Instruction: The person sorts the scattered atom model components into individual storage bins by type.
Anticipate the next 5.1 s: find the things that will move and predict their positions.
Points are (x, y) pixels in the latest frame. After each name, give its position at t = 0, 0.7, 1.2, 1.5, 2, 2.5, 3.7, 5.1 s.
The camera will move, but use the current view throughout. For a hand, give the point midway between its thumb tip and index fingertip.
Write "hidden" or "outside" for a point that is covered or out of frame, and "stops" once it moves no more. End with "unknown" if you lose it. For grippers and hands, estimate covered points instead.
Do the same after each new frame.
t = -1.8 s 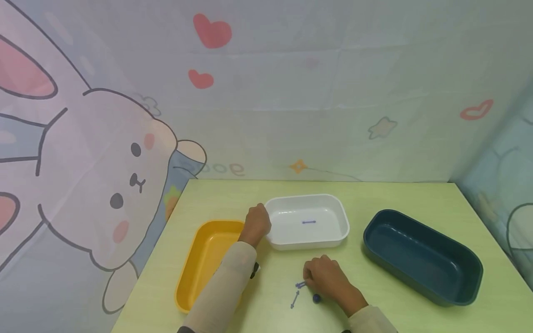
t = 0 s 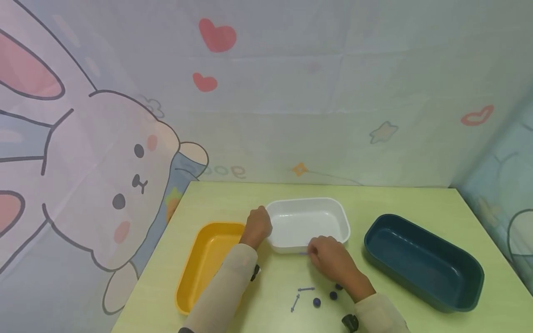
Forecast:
purple bond stick: (306, 253) (307, 240) (307, 240) (315, 234) (330, 222) stops
purple bond stick: (306, 290) (306, 290) (306, 290) (306, 290) (306, 290) (304, 289) (303, 285) (293, 240)
right hand: (307, 248) (308, 235) (308, 234) (308, 235) (309, 245) (305, 274) (306, 277) (297, 237)

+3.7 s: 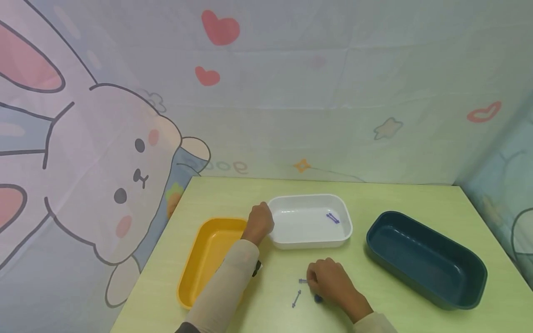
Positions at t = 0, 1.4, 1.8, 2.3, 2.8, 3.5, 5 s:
purple bond stick: (305, 281) (296, 237) (301, 234) (306, 234) stops
right hand: (307, 273) (298, 233) (303, 231) (306, 230) (308, 231) (301, 255) (295, 289)

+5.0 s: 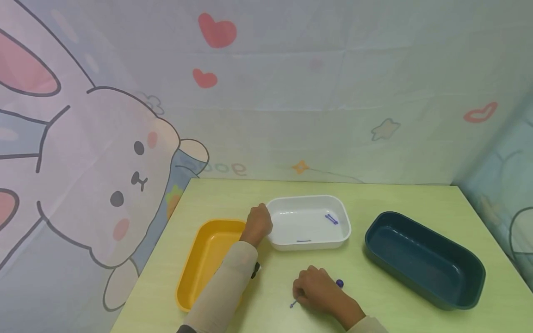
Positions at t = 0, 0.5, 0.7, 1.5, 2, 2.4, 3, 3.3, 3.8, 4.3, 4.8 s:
purple bond stick: (295, 302) (293, 300) (293, 294) (303, 263) (314, 245) (320, 236) (317, 236) (318, 238) (317, 239) (322, 234) (322, 234)
right hand: (294, 290) (296, 287) (297, 282) (306, 257) (317, 240) (323, 232) (322, 230) (322, 230) (322, 232) (324, 233) (329, 246)

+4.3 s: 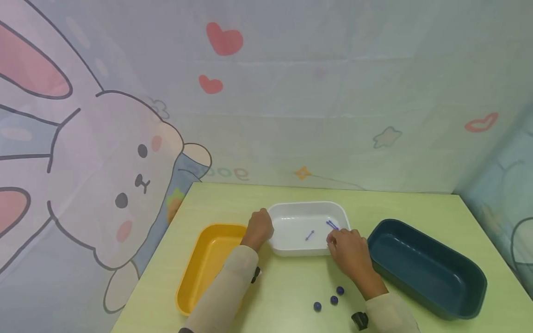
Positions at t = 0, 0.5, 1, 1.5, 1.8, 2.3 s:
left hand: (265, 218) (269, 217) (285, 214) (308, 212) (325, 214) unknown
right hand: (325, 238) (331, 251) (333, 262) (337, 266) (338, 273) unknown

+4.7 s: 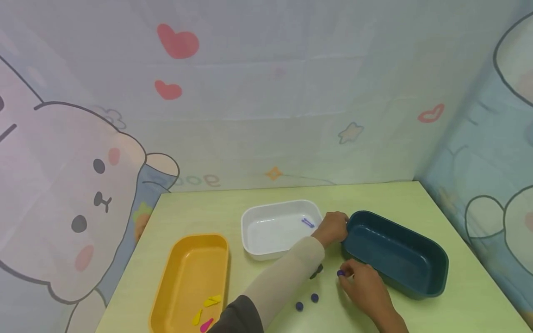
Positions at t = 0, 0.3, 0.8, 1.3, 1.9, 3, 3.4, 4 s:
dark blue atom ball: (341, 273) (350, 265) (364, 256) (363, 256) (345, 240) stops
right hand: (334, 269) (343, 259) (358, 252) (359, 251) (352, 255) (312, 286) (310, 290) (309, 291)

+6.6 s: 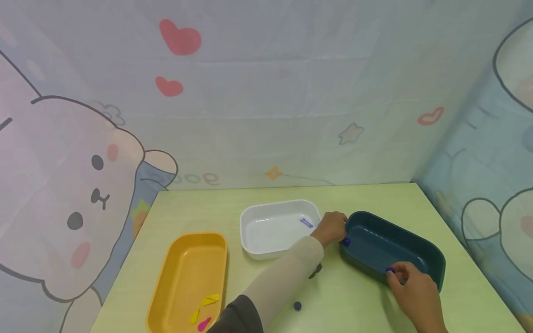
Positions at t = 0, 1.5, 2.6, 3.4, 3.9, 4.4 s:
dark blue atom ball: (390, 271) (412, 280) (359, 229) stops
right hand: (382, 265) (403, 272) (369, 275) (314, 285) (302, 291) (295, 295)

